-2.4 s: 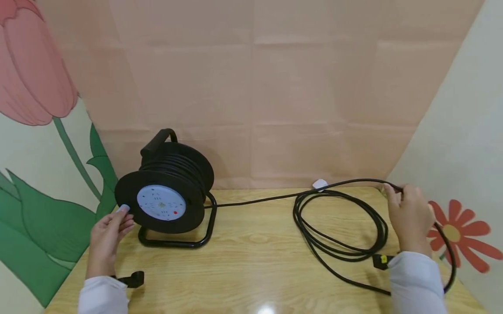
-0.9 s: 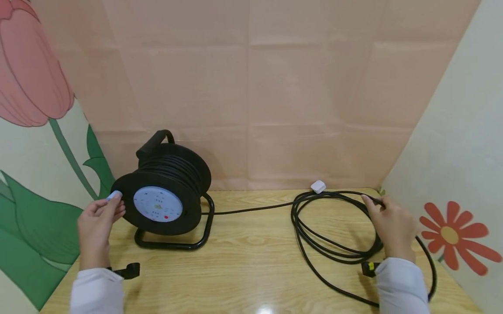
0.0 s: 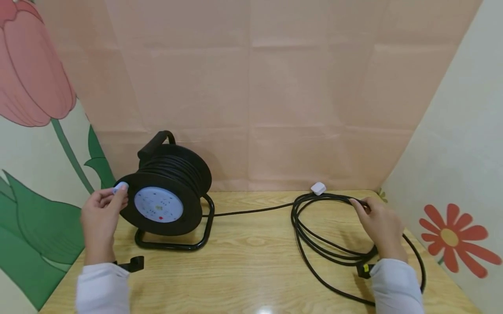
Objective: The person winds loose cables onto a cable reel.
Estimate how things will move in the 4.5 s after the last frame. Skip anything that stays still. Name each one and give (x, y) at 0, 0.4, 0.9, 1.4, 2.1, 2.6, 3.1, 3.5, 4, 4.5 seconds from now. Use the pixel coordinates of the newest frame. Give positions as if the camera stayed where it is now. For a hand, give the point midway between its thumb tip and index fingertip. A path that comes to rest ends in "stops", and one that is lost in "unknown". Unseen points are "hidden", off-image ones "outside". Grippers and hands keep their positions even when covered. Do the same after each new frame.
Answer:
left hand: (136, 188) (138, 185) (146, 181) (153, 180) (165, 183) (179, 189) (189, 195) (196, 202) (203, 210) (207, 222)
right hand: (369, 204) (369, 211) (362, 206) (365, 202) (362, 203) (359, 205) (353, 205) (347, 204) (342, 202) (338, 202)

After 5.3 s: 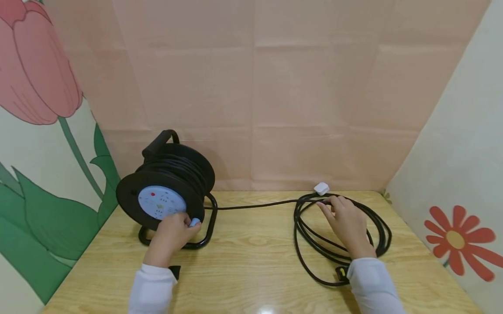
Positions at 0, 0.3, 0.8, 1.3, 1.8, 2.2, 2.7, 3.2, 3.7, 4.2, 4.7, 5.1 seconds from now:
left hand: (206, 228) (205, 230) (203, 235) (199, 237) (192, 239) (187, 239) (177, 237) (168, 234) (161, 230) (155, 225) (148, 218) (144, 214)
right hand: (335, 204) (331, 203) (325, 206) (319, 210) (314, 212) (310, 211) (301, 208) (291, 204) (283, 201) (280, 203) (275, 206) (272, 206)

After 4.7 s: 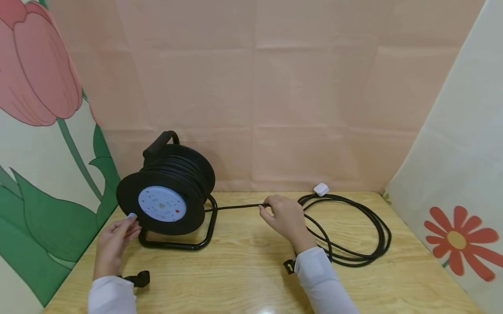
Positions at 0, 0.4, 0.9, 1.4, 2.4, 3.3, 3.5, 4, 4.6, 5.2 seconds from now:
left hand: (149, 218) (145, 214) (139, 207) (135, 201) (132, 191) (141, 184) (144, 183) (152, 182) (157, 181) (160, 182)
right hand: (275, 206) (271, 206) (266, 209) (260, 213) (248, 214) (233, 218) (230, 218) (226, 220) (241, 233) (268, 260)

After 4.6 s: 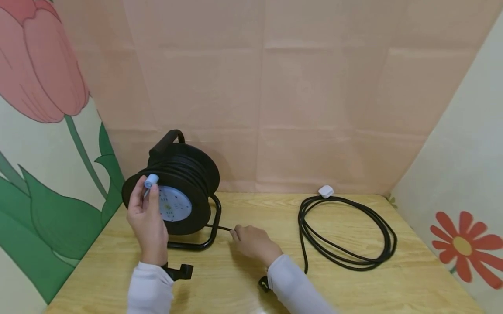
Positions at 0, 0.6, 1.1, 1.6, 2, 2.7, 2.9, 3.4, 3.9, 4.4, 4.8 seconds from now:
left hand: (162, 181) (166, 181) (165, 182) (161, 182) (161, 182) (172, 182) (178, 183) (191, 188) (197, 191) (201, 195) (205, 197)
right hand: (246, 234) (273, 262) (304, 254) (314, 235) (318, 231) (309, 230) (305, 230) (296, 226) (293, 225) (292, 221) (298, 219)

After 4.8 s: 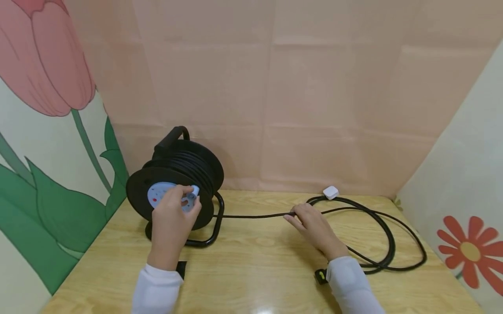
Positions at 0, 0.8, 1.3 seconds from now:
right hand: (302, 219) (353, 213) unknown

